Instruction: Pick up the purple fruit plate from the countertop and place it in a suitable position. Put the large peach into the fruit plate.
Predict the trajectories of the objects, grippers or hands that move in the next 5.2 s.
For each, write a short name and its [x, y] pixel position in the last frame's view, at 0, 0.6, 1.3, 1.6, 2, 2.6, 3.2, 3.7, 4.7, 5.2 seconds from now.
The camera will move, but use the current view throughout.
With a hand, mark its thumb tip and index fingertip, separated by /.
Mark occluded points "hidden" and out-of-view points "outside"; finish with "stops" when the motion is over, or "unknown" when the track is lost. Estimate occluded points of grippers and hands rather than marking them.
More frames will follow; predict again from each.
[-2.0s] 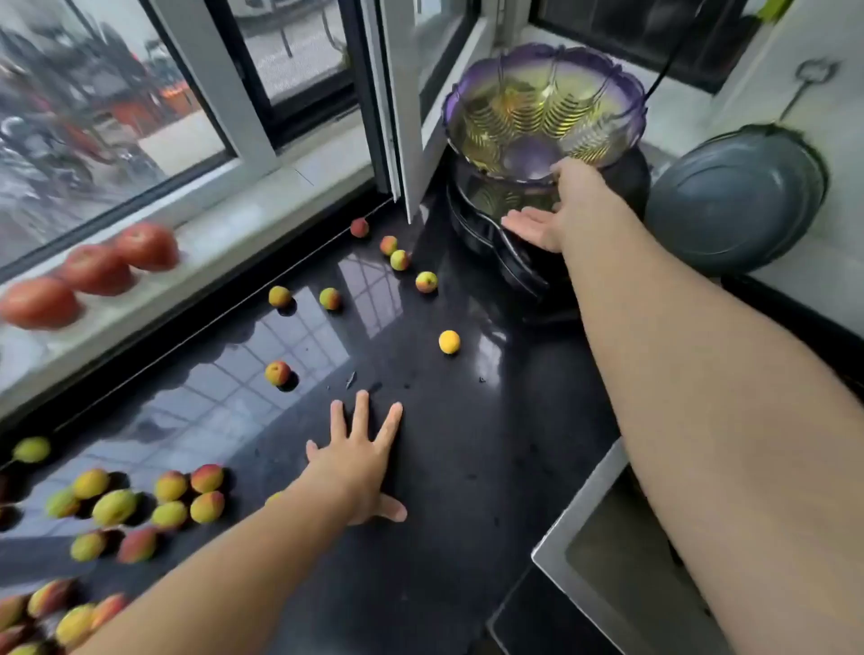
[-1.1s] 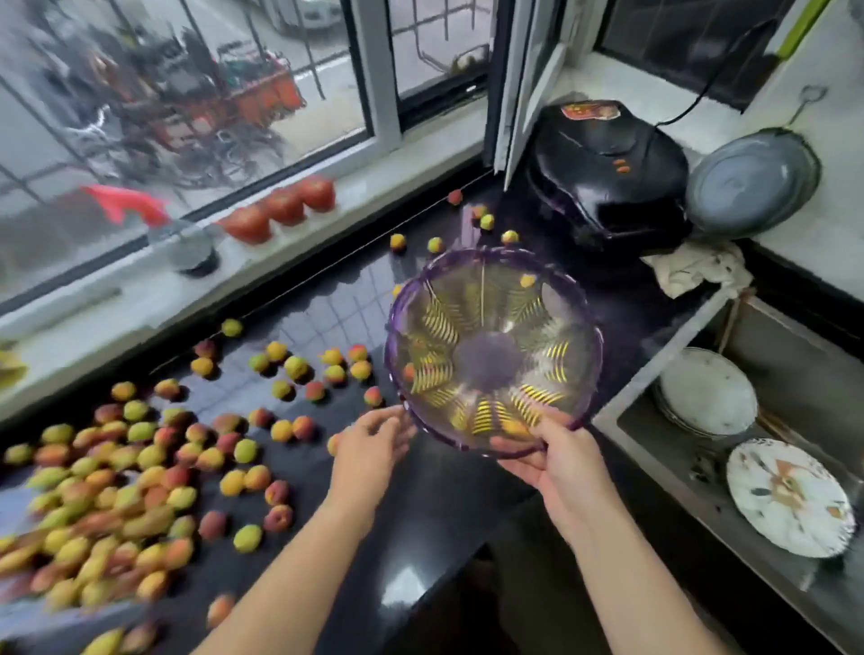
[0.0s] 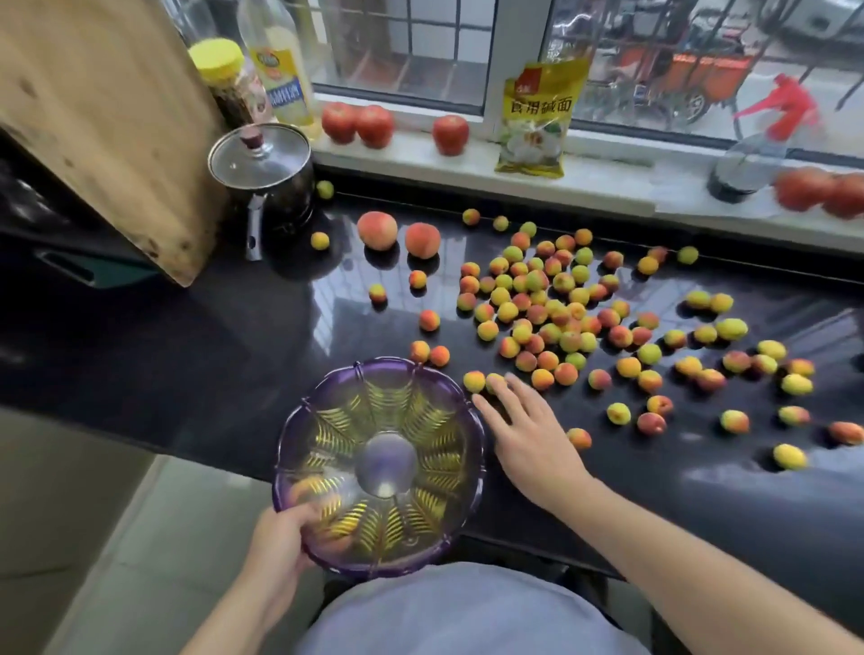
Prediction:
purple fruit plate: [381, 466] [415, 447] [454, 431] stops
large red peach: [423, 240] [423, 240] [423, 240] [423, 240] [416, 238] [467, 444] [434, 407] [441, 405] stops
large pink peach: [377, 230] [377, 230] [377, 230] [377, 230] [377, 230] [377, 230] [377, 230] [377, 230] [472, 392] [473, 442]
left hand: [320, 525]/[331, 490] [350, 496]/[358, 465] [291, 390]/[283, 380] [308, 379]/[288, 352] [307, 377]/[287, 351] [307, 376]/[287, 348] [326, 407]/[305, 376] stops
right hand: [503, 435]/[483, 396] [512, 365]/[500, 347] [493, 336]/[488, 308] [438, 270]/[436, 245] [406, 248]/[416, 225] [442, 466]/[457, 413] [415, 428]/[431, 363] [430, 300]/[423, 283] [438, 420]/[455, 353] [444, 458]/[471, 421]

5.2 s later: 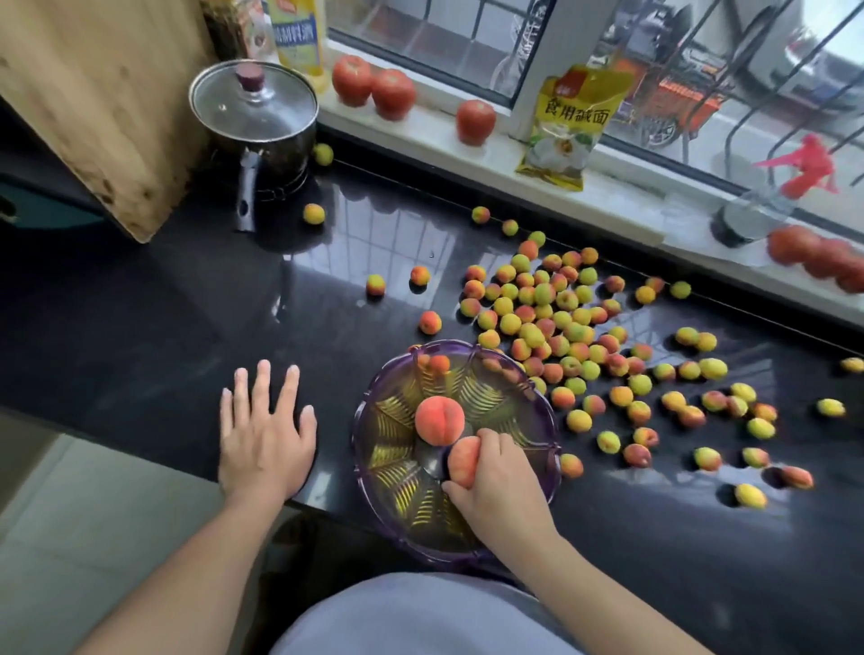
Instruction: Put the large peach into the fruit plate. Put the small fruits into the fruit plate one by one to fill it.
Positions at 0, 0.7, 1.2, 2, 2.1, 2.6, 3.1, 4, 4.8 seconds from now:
small green fruit: [323, 154] [323, 154] [323, 154] [358, 172] [378, 194] [566, 446] [487, 424] [472, 428] [472, 428]
small yellow fruit: [313, 213] [313, 213] [313, 213] [313, 213] [313, 213] [313, 213] [313, 213] [313, 213] [363, 243]
left hand: [304, 409]/[284, 368] [302, 394]/[286, 367] [263, 324]/[236, 295] [263, 321]/[235, 296] [264, 324]/[235, 296] [288, 350]/[261, 321] [328, 408]/[298, 368] [311, 386]/[293, 355] [310, 386]/[293, 355]
right hand: [442, 480]/[472, 441] [501, 414]/[510, 382] [357, 195]/[353, 185] [353, 183]/[365, 166] [373, 208]/[376, 178] [553, 452]/[544, 430] [487, 433]/[479, 412] [421, 267]/[408, 265] [357, 249]/[341, 238]

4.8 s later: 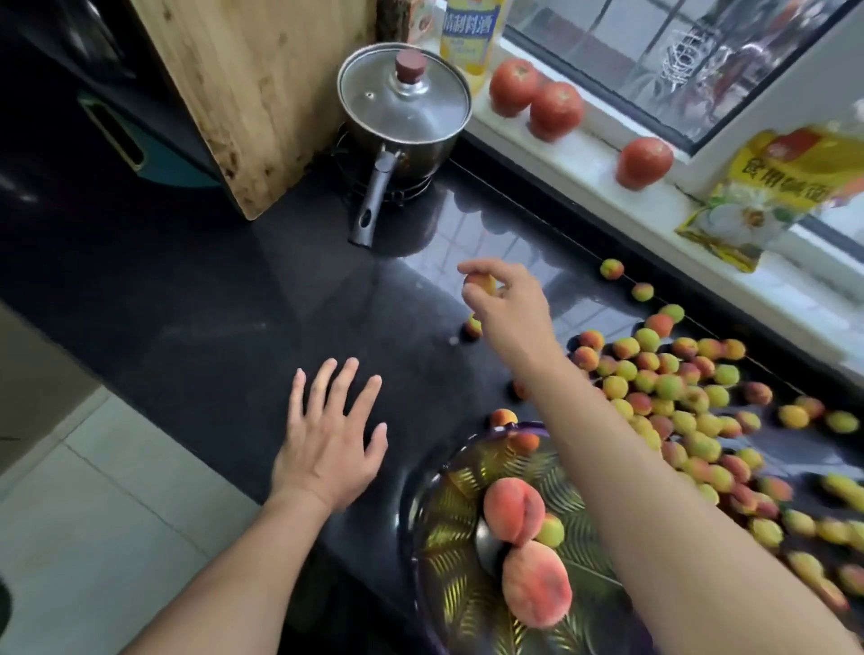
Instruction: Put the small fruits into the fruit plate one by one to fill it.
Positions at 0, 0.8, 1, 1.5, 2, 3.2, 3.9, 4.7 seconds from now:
small yellow fruit: [481, 285] [589, 528] [556, 497] [548, 500] stops
small yellow-green and red fruit: [473, 327] [473, 327] [473, 327] [473, 327] [472, 326] [571, 563] stops
right hand: [473, 290]/[458, 273] [580, 541]/[585, 493] [556, 520]/[548, 480] [599, 496]/[575, 449] [475, 326]/[473, 306] [591, 593]/[574, 550] [671, 542]/[636, 517] [526, 315]/[524, 316]

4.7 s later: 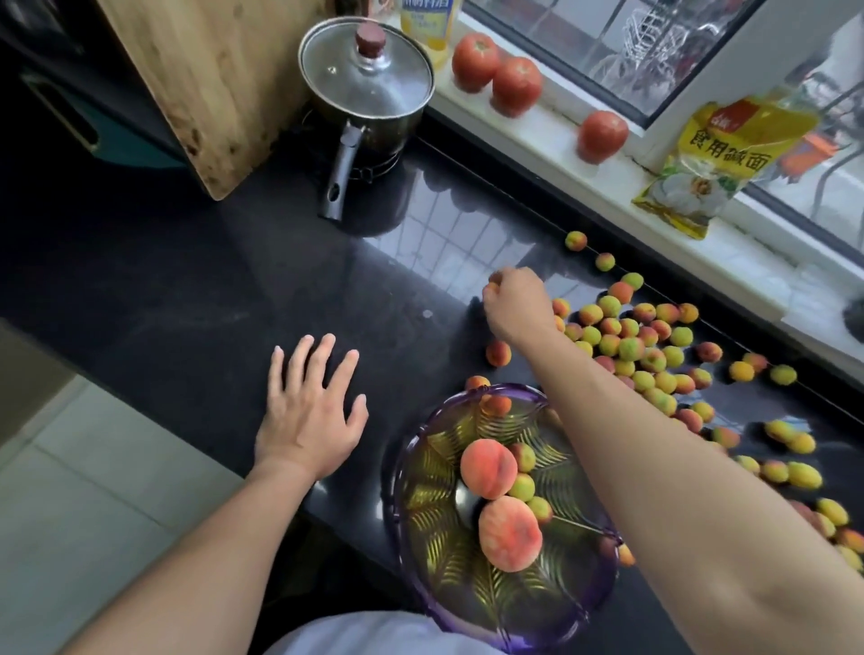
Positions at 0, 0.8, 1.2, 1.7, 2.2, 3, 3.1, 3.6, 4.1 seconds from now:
small orange-yellow fruit: [494, 292] [544, 482] [545, 487] stops
small red and yellow fruit: [498, 352] [498, 352] [498, 352] [498, 352] [492, 347] [556, 466] [553, 461] stops
right hand: [496, 286]/[494, 288] [556, 500]/[545, 483] [565, 501]/[539, 476] [581, 396]/[567, 391] [482, 340]/[491, 336] [565, 491]/[552, 449] [571, 485]/[549, 448] [563, 475]/[542, 456] [504, 332]/[527, 357]

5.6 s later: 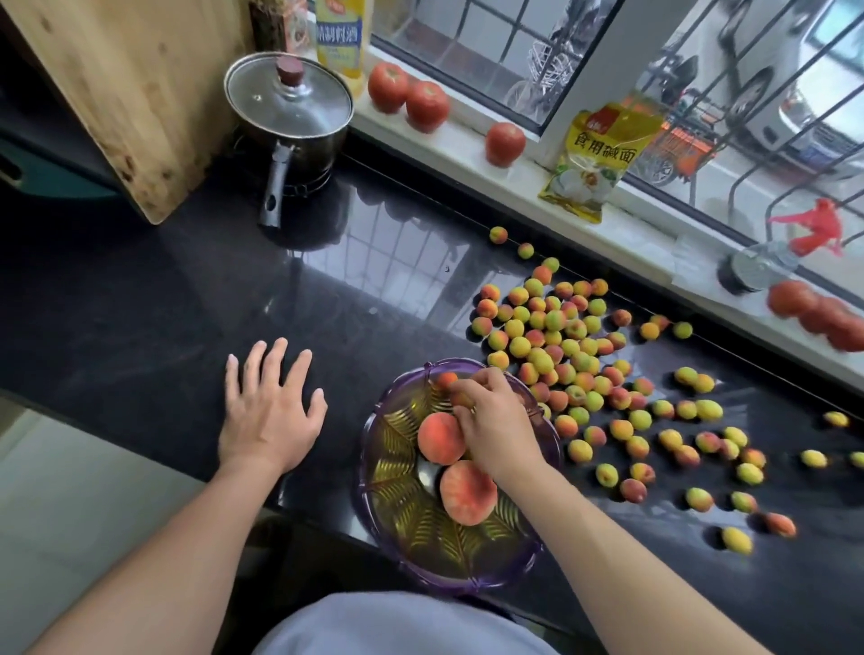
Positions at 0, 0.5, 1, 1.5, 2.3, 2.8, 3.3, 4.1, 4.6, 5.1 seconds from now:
purple fruit plate: [460, 475] [460, 475] [460, 475] [460, 475] [460, 475] [460, 475] [460, 475] [460, 475] [460, 475] [423, 490]
small orange fruit: [447, 381] [447, 381] [445, 379] [455, 316] [495, 404] [486, 403] [339, 444] stops
small green fruit with red blush: [498, 235] [498, 235] [498, 235] [498, 235] [498, 235] [498, 235] [498, 235] [516, 255] [538, 410] [462, 521]
left hand: [314, 392]/[297, 353] [315, 391]/[298, 352] [315, 390]/[298, 354] [315, 391]/[298, 354] [312, 393]/[297, 353] [312, 395]/[297, 354] [316, 391]/[297, 356] [317, 393]/[296, 358] [369, 352]/[360, 353] [321, 450]/[352, 376]
right hand: [459, 406]/[447, 385] [476, 375]/[466, 367] [440, 371]/[457, 375] [449, 310]/[449, 308] [491, 420]/[487, 398] [488, 415]/[481, 399] [536, 286]/[523, 277] [514, 253]/[517, 230] [529, 417]/[525, 390] [455, 524]/[447, 499]

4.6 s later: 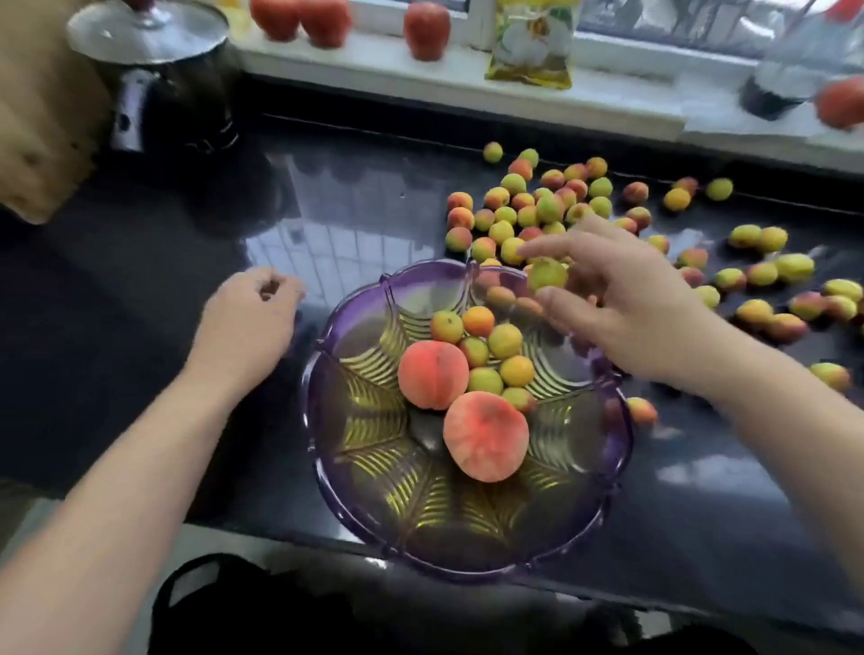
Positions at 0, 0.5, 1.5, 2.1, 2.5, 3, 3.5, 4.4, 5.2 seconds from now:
purple fruit plate: [466, 419] [410, 434] [344, 443] [356, 437] [373, 381] [371, 370] [376, 368] stops
small green fruit with red blush: [545, 277] [466, 438] [370, 481] [394, 424] stops
small yellow fruit with orange blush: [640, 412] [640, 412] [640, 412] [629, 404] [622, 399] [444, 384] [409, 416] [394, 417] [394, 417]
left hand: [304, 284]/[301, 297] [257, 421]/[276, 308] [189, 372]/[234, 332] [214, 387]/[230, 339] [237, 341]/[245, 291] [229, 310]/[268, 288] [229, 309]/[266, 287] [243, 328]/[257, 279] [244, 327]/[256, 280]
right hand: [537, 294]/[519, 256] [456, 461]/[432, 423] [366, 469]/[369, 475] [498, 375]/[509, 391] [609, 395]/[613, 388] [423, 412]/[409, 366] [387, 437]/[373, 415] [553, 311]/[568, 309] [560, 308]/[552, 272]

